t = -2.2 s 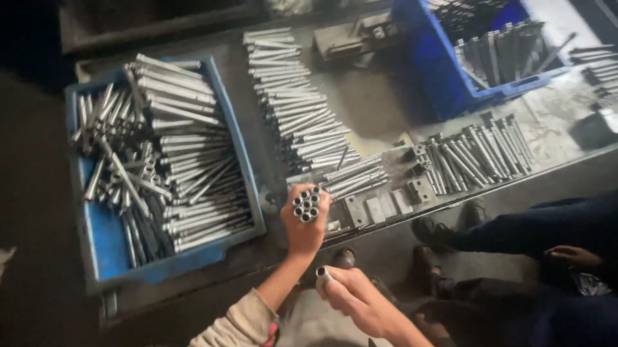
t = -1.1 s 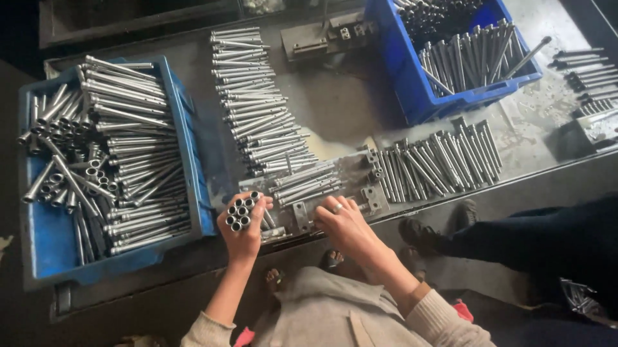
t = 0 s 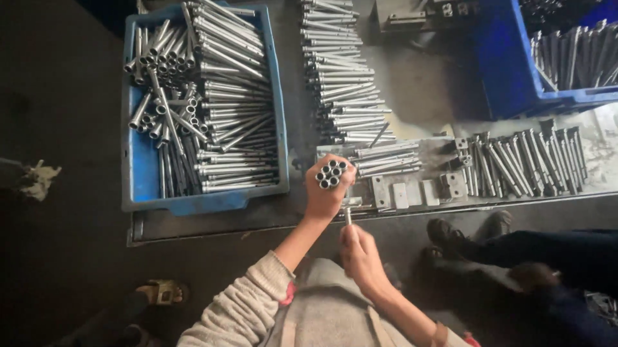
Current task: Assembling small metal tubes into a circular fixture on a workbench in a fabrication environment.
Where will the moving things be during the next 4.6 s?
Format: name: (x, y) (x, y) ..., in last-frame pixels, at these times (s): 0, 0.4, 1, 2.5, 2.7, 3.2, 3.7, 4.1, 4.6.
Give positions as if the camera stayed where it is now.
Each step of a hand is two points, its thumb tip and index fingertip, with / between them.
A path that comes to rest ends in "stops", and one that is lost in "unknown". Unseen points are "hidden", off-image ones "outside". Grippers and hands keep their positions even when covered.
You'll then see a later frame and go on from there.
small bundle of steel tubes: (331, 174) (331, 175) (331, 174) (354, 183) (337, 176) (332, 172) (346, 179) (344, 174) (353, 180)
steel tube: hidden hidden hidden hidden (382, 176) (348, 212) (415, 189) (410, 202) (539, 150)
left hand: (351, 168)/(351, 174) (351, 169)/(350, 174) (350, 168)/(350, 175) (377, 174)/(377, 157) (360, 168)/(362, 166) (350, 167)/(353, 168) (370, 173)/(368, 169) (367, 165)/(369, 162) (376, 171)/(378, 166)
right hand: (349, 226)/(345, 244) (348, 223)/(346, 245) (347, 217)/(349, 241) (397, 186)/(395, 168) (386, 172)/(376, 177) (347, 215)/(345, 234) (414, 193)/(413, 181) (399, 208)/(400, 203) (510, 154)/(545, 133)

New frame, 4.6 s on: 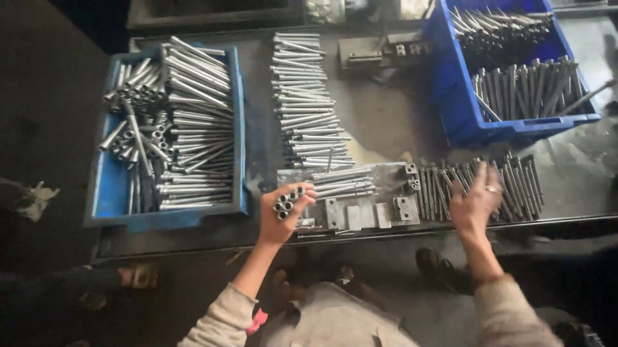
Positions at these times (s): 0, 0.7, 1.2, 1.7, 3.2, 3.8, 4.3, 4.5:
small bundle of steel tubes: (289, 202) (275, 199) (274, 198) (281, 196) (274, 196) (282, 195) stops
steel tube: hidden (295, 234) (279, 251) (352, 227) hidden hidden hidden hidden
steel tube: hidden hidden hidden hidden (292, 235) (352, 227) (472, 174) hidden
left hand: (310, 195)/(313, 190) (299, 190)/(300, 192) (295, 192)/(297, 197) (301, 191)/(303, 188) (295, 190)/(296, 197) (296, 185)/(304, 190) (290, 186)/(301, 185) (293, 191)/(304, 177)
right hand: (455, 182)/(483, 162) (293, 237)/(287, 259) (275, 254)/(279, 275) (347, 230)/(343, 225) (292, 232)/(287, 251) (343, 231)/(342, 227) (456, 182)/(473, 165) (429, 181)/(455, 162)

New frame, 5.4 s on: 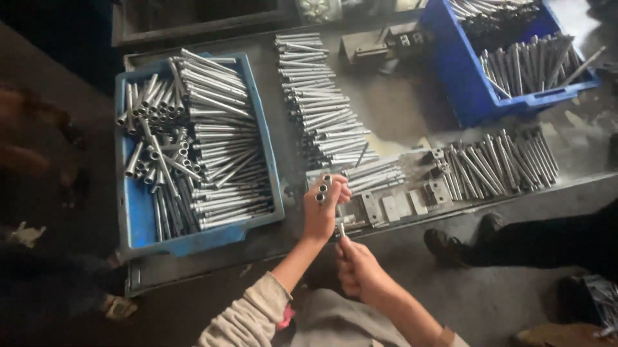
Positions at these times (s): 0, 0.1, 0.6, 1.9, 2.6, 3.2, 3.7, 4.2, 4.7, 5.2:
small bundle of steel tubes: (323, 190) (323, 188) (337, 192) (323, 194) (338, 188) (344, 185) (337, 196) (330, 196) hidden hidden
steel tube: (342, 233) (340, 230) (396, 210) hidden hidden hidden hidden hidden hidden hidden
steel tube: hidden hidden hidden (341, 230) (390, 203) (493, 153) hidden hidden hidden hidden
steel tube: hidden hidden hidden hidden hidden hidden (376, 176) (340, 231) (387, 206) (389, 205)
left hand: (336, 178)/(346, 182) (332, 182)/(347, 178) (341, 188)/(360, 181) (317, 188)/(341, 171) (337, 175)/(354, 191) (342, 183)/(352, 161) (329, 178)/(356, 170) (318, 177)/(348, 189) (337, 183)/(355, 195) (344, 178)/(369, 187)
right hand: (341, 231)/(342, 253) (337, 243)/(347, 263) (389, 215)/(387, 215) (341, 232)/(342, 253) (387, 207)/(385, 204) (480, 162)/(489, 143) (375, 189)/(365, 191) (340, 234)/(340, 251) (385, 206)/(383, 202) (385, 204)/(387, 202)

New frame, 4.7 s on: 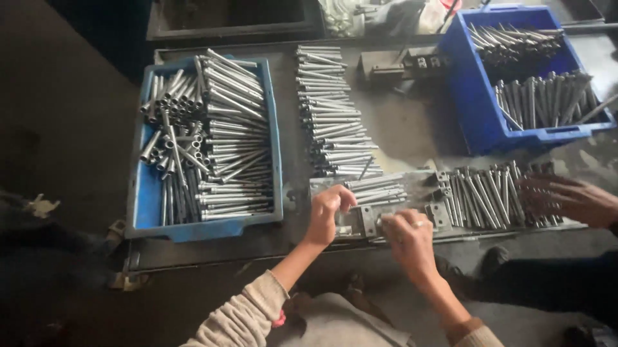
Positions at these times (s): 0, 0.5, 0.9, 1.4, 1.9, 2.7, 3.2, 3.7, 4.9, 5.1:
steel tube: (386, 224) (389, 223) (509, 186) hidden hidden hidden hidden hidden hidden hidden
steel tube: hidden hidden hidden (367, 196) (336, 242) (387, 230) (389, 227) (389, 225) hidden hidden
left hand: (338, 195)/(355, 209) (345, 191)/(369, 202) (352, 192)/(368, 197) (352, 205)/(367, 186) (320, 188)/(353, 188) (340, 191)/(362, 195) (344, 192)/(365, 195) (337, 190)/(361, 195) (329, 204)/(331, 211) (340, 226)/(340, 233)
right hand: (384, 223)/(382, 219) (386, 222)/(388, 220) (483, 190)/(513, 172) (364, 203)/(364, 217) (336, 243)/(332, 260) (380, 231)/(378, 229) (382, 219)/(381, 216) (381, 224)/(379, 220) (232, 126)/(216, 57) (231, 125)/(225, 65)

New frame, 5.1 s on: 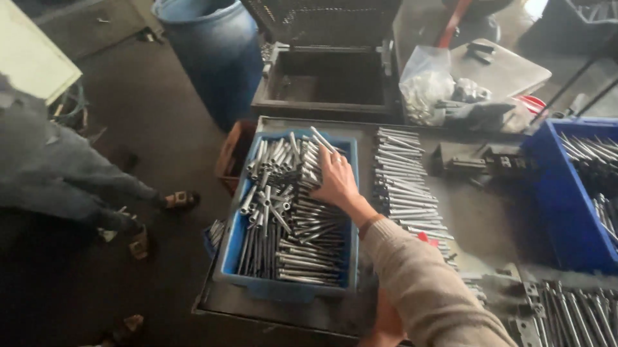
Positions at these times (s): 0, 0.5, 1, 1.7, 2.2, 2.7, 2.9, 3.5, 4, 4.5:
large bundle of steel tubes: (319, 166) (320, 176) (319, 185) (405, 276) (424, 287) (416, 278) (412, 281) (407, 281) (404, 281) (404, 288)
steel tube: hidden hidden hidden hidden (451, 295) (450, 301) (459, 307) (407, 338) outside outside
left hand: (408, 322)/(408, 330) (385, 284)/(387, 285) (345, 306)/(356, 311) (430, 318)/(410, 260) (445, 313)/(436, 283) (433, 306)/(431, 269) (432, 309)/(424, 280) (427, 305)/(423, 287) (423, 304)/(418, 292) (430, 310)/(424, 290)
right hand: (313, 194)/(322, 145) (318, 203)/(328, 173) (316, 207)/(329, 184) (397, 304)/(411, 263) (438, 311)/(439, 293) (429, 310)/(434, 284) (445, 305)/(443, 282) (407, 343)/outside outside outside

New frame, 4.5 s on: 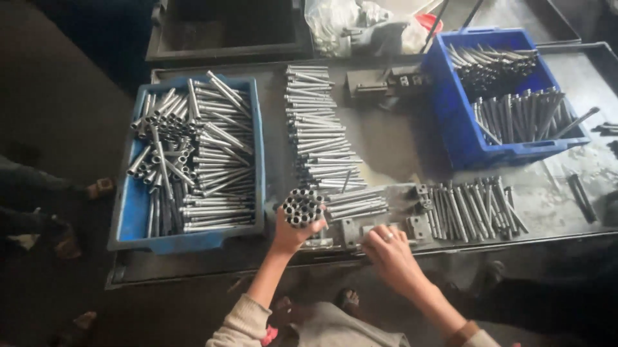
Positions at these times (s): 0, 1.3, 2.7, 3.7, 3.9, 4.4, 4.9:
steel tube: hidden hidden hidden (328, 222) (337, 208) (315, 249) (316, 250)
right hand: (364, 250)/(367, 248) (365, 246)/(367, 244) (387, 260)/(384, 232) (348, 241)/(345, 210) (330, 216)/(332, 216) (318, 248)/(309, 265) (317, 252)/(310, 271)

